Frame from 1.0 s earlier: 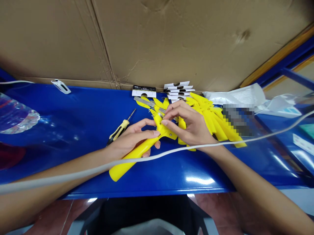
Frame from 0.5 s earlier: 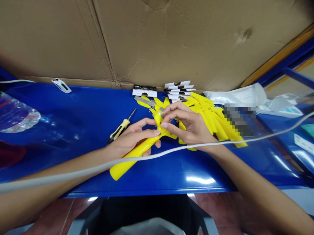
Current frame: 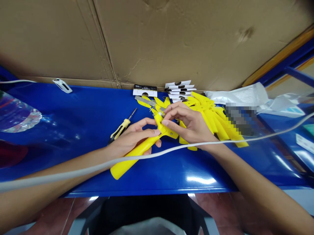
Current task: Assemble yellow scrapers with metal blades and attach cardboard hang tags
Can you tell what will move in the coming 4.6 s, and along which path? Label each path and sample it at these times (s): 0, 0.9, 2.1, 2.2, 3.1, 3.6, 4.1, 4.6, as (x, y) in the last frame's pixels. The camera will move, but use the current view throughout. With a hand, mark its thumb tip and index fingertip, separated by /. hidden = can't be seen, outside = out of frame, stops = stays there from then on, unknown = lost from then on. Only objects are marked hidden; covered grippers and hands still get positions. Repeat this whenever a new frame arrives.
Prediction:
black and yellow screwdriver: (123, 127) (123, 127) (123, 127) (123, 127) (123, 127) (123, 127) (111, 137) (84, 122)
left hand: (165, 131)/(160, 126) (165, 131)/(160, 127) (163, 131)/(160, 127) (163, 131)/(159, 127) (166, 132)/(160, 127) (160, 127)/(156, 122) (159, 127)/(159, 128) (160, 128)/(157, 135)
right hand: (162, 123)/(165, 123) (161, 124)/(165, 122) (157, 126)/(166, 125) (158, 126)/(166, 125) (159, 128)/(168, 119) (157, 107)/(155, 102) (118, 136)/(108, 142) (85, 125)/(84, 119)

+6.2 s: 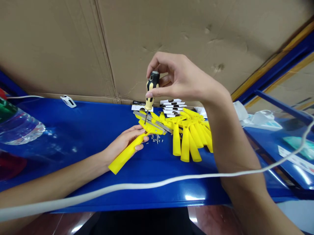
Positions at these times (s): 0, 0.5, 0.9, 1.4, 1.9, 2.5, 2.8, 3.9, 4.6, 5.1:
black and yellow screwdriver: (151, 93) (153, 93) (154, 96) (154, 96) (153, 96) (153, 95) (152, 95) (156, 97) (154, 97) (152, 96)
right hand: (146, 99)/(151, 82) (147, 104)/(149, 89) (148, 107)/(152, 95) (147, 104)/(149, 93) (148, 105)/(147, 93) (146, 105)/(146, 90) (147, 106)/(144, 90) (151, 108)/(152, 99) (151, 111)/(151, 98) (148, 109)/(149, 95)

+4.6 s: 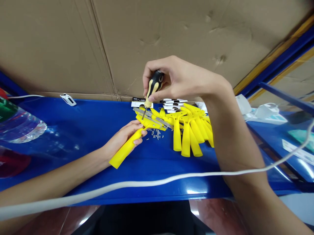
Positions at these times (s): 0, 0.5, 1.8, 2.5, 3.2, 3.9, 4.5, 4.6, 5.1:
black and yellow screwdriver: (153, 91) (151, 91) (151, 91) (163, 87) (161, 93) (159, 91) (158, 91) (156, 91) (156, 88)
left hand: (144, 126)/(143, 123) (144, 126)/(143, 123) (143, 126)/(141, 123) (143, 124)/(142, 118) (141, 124)/(141, 119) (139, 123)/(138, 118) stops
right hand: (150, 106)/(149, 92) (147, 104)/(147, 89) (144, 102)/(150, 90) (153, 96)/(164, 81) (156, 101)/(157, 92) (154, 102)/(155, 89) (154, 102)/(154, 92) (151, 104)/(154, 93) (150, 103)/(150, 87)

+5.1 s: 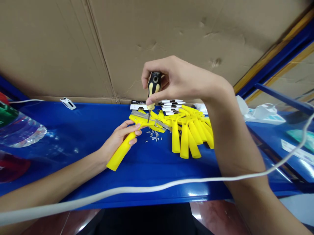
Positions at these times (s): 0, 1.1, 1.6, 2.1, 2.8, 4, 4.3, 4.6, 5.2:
black and yellow screwdriver: (153, 92) (152, 93) (155, 95) (154, 96) (155, 93) (154, 93) (157, 96) (156, 98) (156, 94)
right hand: (148, 107)/(147, 91) (149, 108)/(145, 91) (151, 106)/(149, 96) (151, 105)/(150, 98) (149, 107)/(139, 88) (150, 106)/(141, 88) (153, 106)/(142, 90) (151, 106)/(143, 92) (150, 104)/(143, 89)

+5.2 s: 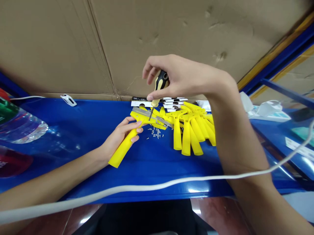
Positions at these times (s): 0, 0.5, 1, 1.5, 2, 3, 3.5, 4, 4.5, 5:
yellow scraper with metal blade: (130, 137) (130, 137) (130, 137) (131, 137) (131, 137) (130, 138) (130, 130) (129, 129) (130, 131) (127, 134)
black and yellow screwdriver: (158, 89) (159, 92) (159, 91) (160, 93) (162, 95) (163, 102) (171, 70) (150, 87) (147, 89) (143, 91)
left hand: (143, 123)/(137, 118) (142, 123)/(137, 118) (143, 123)/(137, 120) (142, 123)/(137, 119) (143, 124)/(139, 119) (146, 123)/(136, 121) (141, 114)/(139, 111) (136, 115)/(142, 112) (137, 116)/(139, 118) (135, 117)/(136, 118)
right hand: (152, 100)/(144, 85) (154, 102)/(145, 87) (151, 103)/(147, 89) (153, 103)/(155, 94) (153, 101)/(161, 97) (154, 99)/(171, 99) (167, 74)/(165, 78) (154, 107)/(164, 91) (151, 108)/(162, 94) (148, 103)/(158, 93)

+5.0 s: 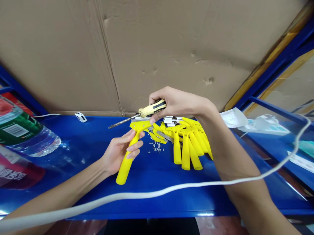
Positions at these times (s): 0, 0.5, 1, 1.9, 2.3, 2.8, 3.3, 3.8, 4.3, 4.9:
yellow scraper with metal blade: (131, 148) (132, 137) (132, 138) (127, 136) (127, 135) (109, 117) (114, 113) (135, 122) (142, 147) (144, 150)
black and yellow screwdriver: (145, 112) (153, 103) (165, 103) (149, 114) (146, 111) (147, 99) (142, 98) (140, 93) (141, 98) (142, 107)
black and white cardboard hang tag: (145, 118) (145, 118) (145, 118) (143, 119) (142, 119) (139, 118) (135, 126) (128, 122) (134, 139) (139, 143)
left hand: (138, 132)/(139, 133) (137, 126)/(137, 122) (136, 127)/(136, 124) (127, 121)/(130, 121) (128, 120)/(131, 121) (98, 103)/(110, 103) (105, 104)/(110, 103) (126, 117)/(128, 114) (143, 134)/(143, 130) (137, 126)/(141, 123)
right hand: (149, 122)/(158, 113) (152, 111)/(164, 106) (170, 111)/(171, 107) (150, 122)/(155, 118) (148, 123)/(152, 118) (150, 116)/(151, 111) (147, 116)/(147, 112) (143, 114)/(146, 109) (140, 114)/(152, 110) (150, 124)/(153, 117)

